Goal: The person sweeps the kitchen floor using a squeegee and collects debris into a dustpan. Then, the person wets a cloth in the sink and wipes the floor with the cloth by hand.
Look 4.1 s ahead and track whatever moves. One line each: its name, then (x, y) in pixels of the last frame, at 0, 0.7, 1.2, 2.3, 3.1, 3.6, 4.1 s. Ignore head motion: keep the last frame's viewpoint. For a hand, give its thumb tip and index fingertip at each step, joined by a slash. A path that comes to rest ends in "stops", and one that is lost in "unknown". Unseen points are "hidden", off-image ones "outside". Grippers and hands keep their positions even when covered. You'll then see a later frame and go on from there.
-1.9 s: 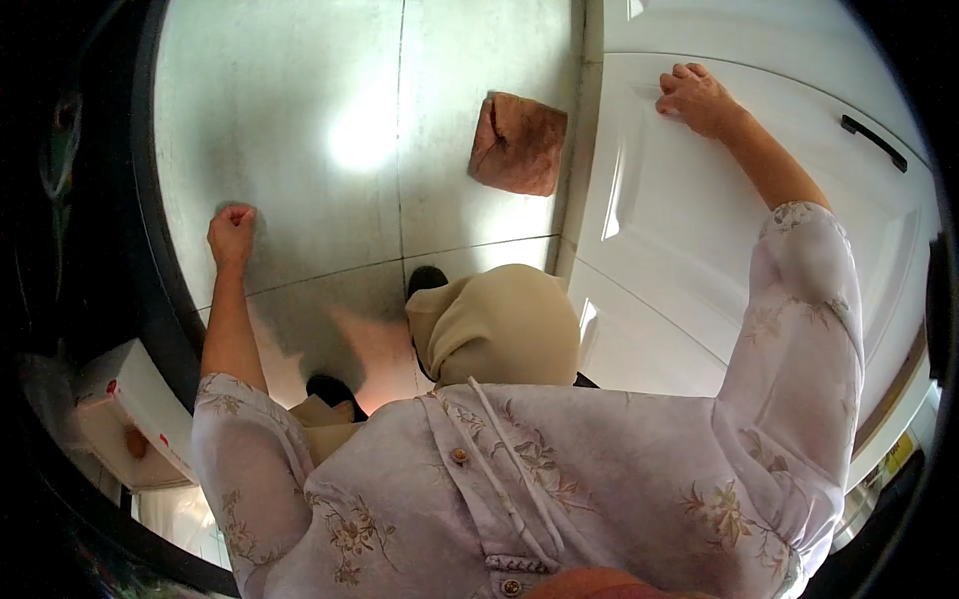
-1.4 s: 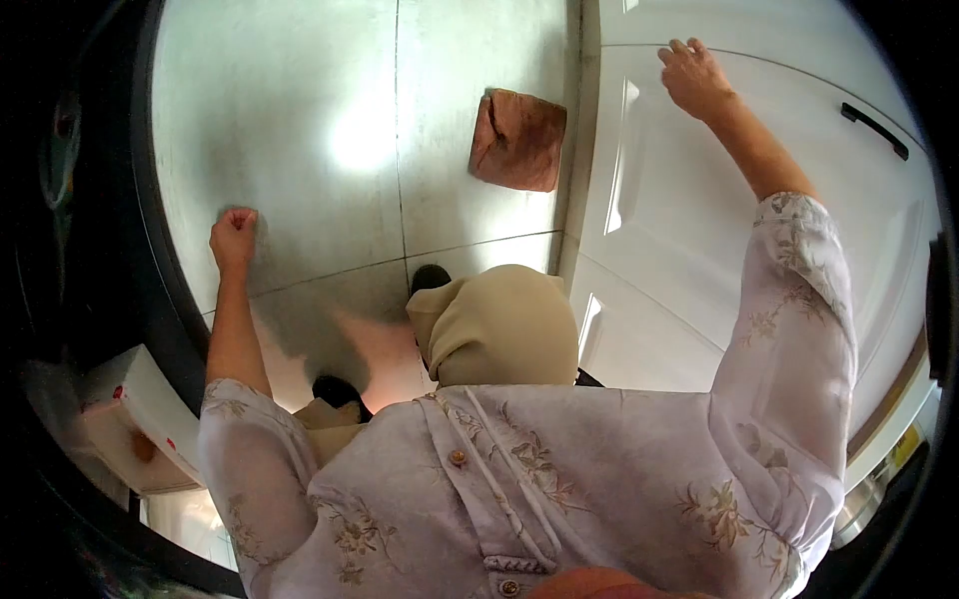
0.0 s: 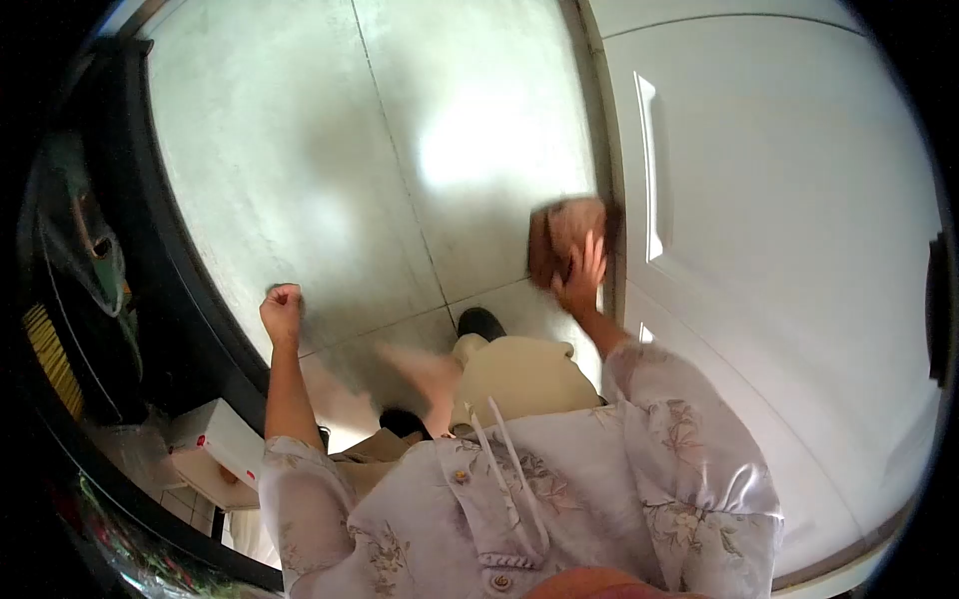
brown cloth: (571, 240) (574, 247) (577, 252) (265, 80) (295, 284) (284, 279) (237, 274)
left hand: (295, 287)/(294, 290) (295, 290)/(295, 293) (294, 288)/(294, 291) (302, 306)/(302, 304) (310, 399)/(308, 399) (322, 411)/(318, 409) (342, 417)/(321, 401)

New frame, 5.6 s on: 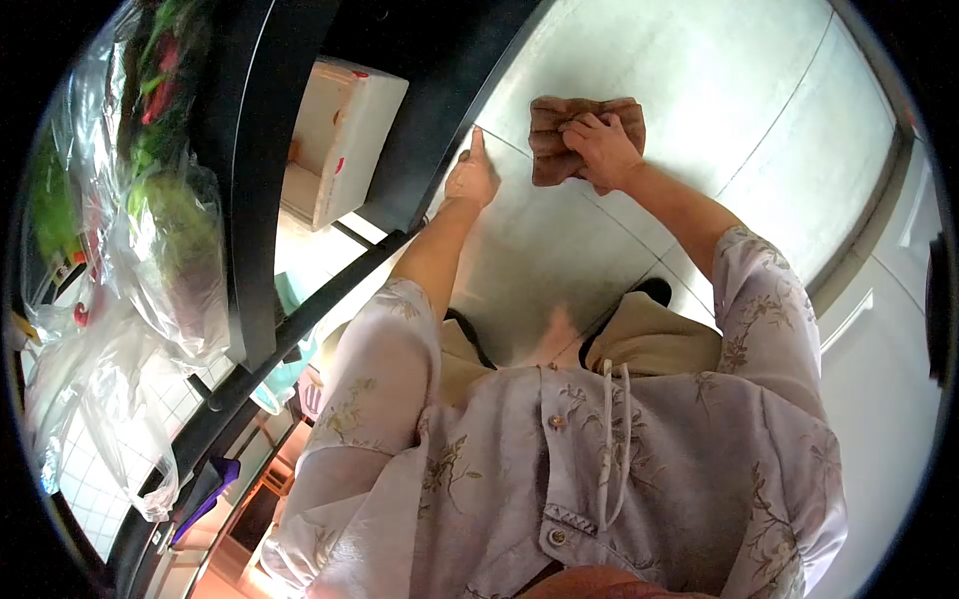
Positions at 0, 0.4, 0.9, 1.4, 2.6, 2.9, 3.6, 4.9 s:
brown cloth: (586, 139) (586, 139) (577, 42) (516, 108) (661, 6) (590, 137) (628, 103) (712, 99)
left hand: (487, 175)/(471, 133) (488, 177)/(471, 133) (477, 200)/(470, 165) (481, 215)/(466, 189) (483, 235)/(463, 178) (484, 234)/(460, 177) (486, 231)/(461, 175) (669, 43)/(670, 14)
right hand: (585, 166)/(568, 141) (582, 169)/(569, 141) (589, 62)/(590, 38) (514, 144)/(496, 108) (665, 30)/(661, 14) (597, 161)/(588, 138) (629, 136)/(627, 105) (697, 125)/(714, 94)

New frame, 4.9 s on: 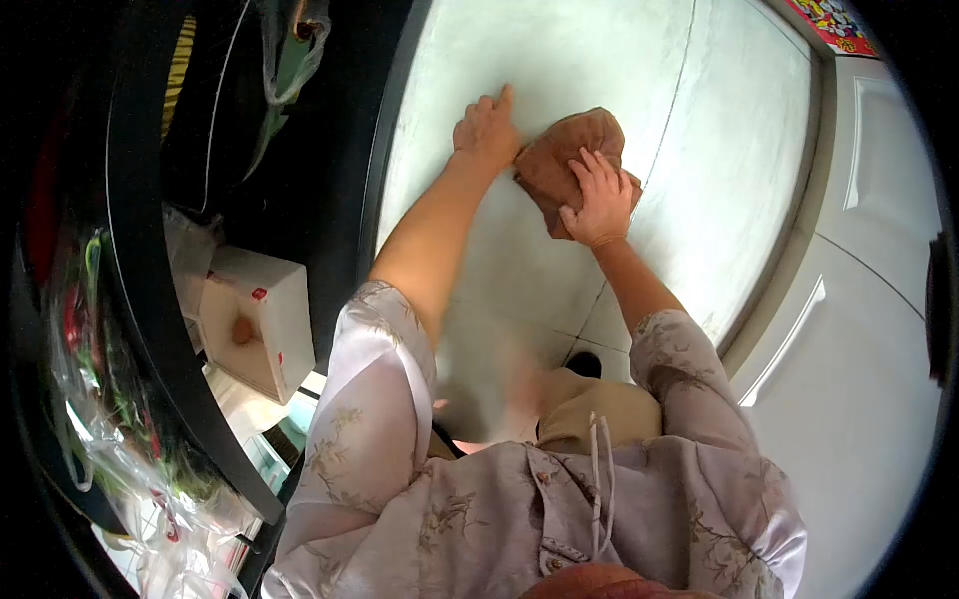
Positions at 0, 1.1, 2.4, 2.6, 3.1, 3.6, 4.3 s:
brown cloth: (575, 168) (575, 169) (700, 357) (670, 395) (624, 438) (625, 436) (580, 487)
left hand: (509, 130)/(504, 92) (470, 268)/(449, 211) (464, 292)/(447, 233) (465, 290)/(445, 230) (476, 388)/(469, 345) (472, 399)/(467, 353) (472, 399)/(467, 356)
right hand: (568, 204)/(574, 163) (570, 205)/(577, 165) (699, 351)/(725, 337) (657, 402)/(685, 395) (610, 437)/(637, 438) (614, 438)/(640, 433) (570, 489)/(593, 486)

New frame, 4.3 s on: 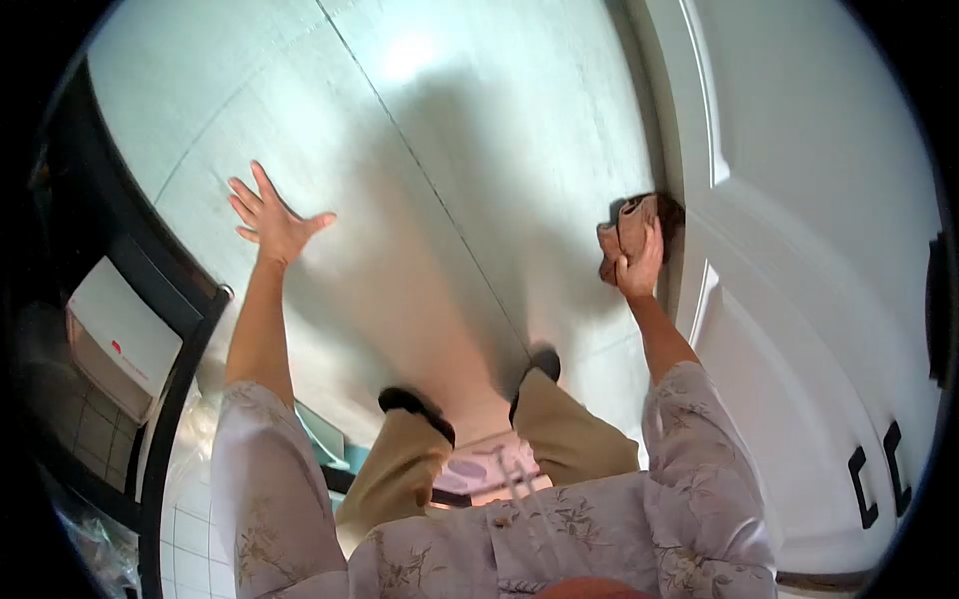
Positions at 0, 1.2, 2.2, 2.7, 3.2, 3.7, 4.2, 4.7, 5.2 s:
brown cloth: (634, 237) (591, 48) (645, 318) (599, 198) (540, 186) (532, 289) (474, 298) (595, 310) (618, 285)
left hand: (331, 219)/(250, 169) (413, 244)/(321, 205) (401, 257)/(329, 205) (396, 273)/(337, 214) (374, 307)/(337, 253) (391, 315)/(356, 259) (433, 292)/(428, 258) (403, 288)/(387, 261) (429, 359)/(434, 336)
right hand: (625, 252)/(649, 222) (597, 67)/(614, 28) (651, 302)/(660, 304) (582, 217)/(606, 185) (536, 199)/(552, 167) (603, 268)/(559, 257) (563, 299)/(502, 273) (624, 337)/(624, 298) (588, 309)/(603, 293)

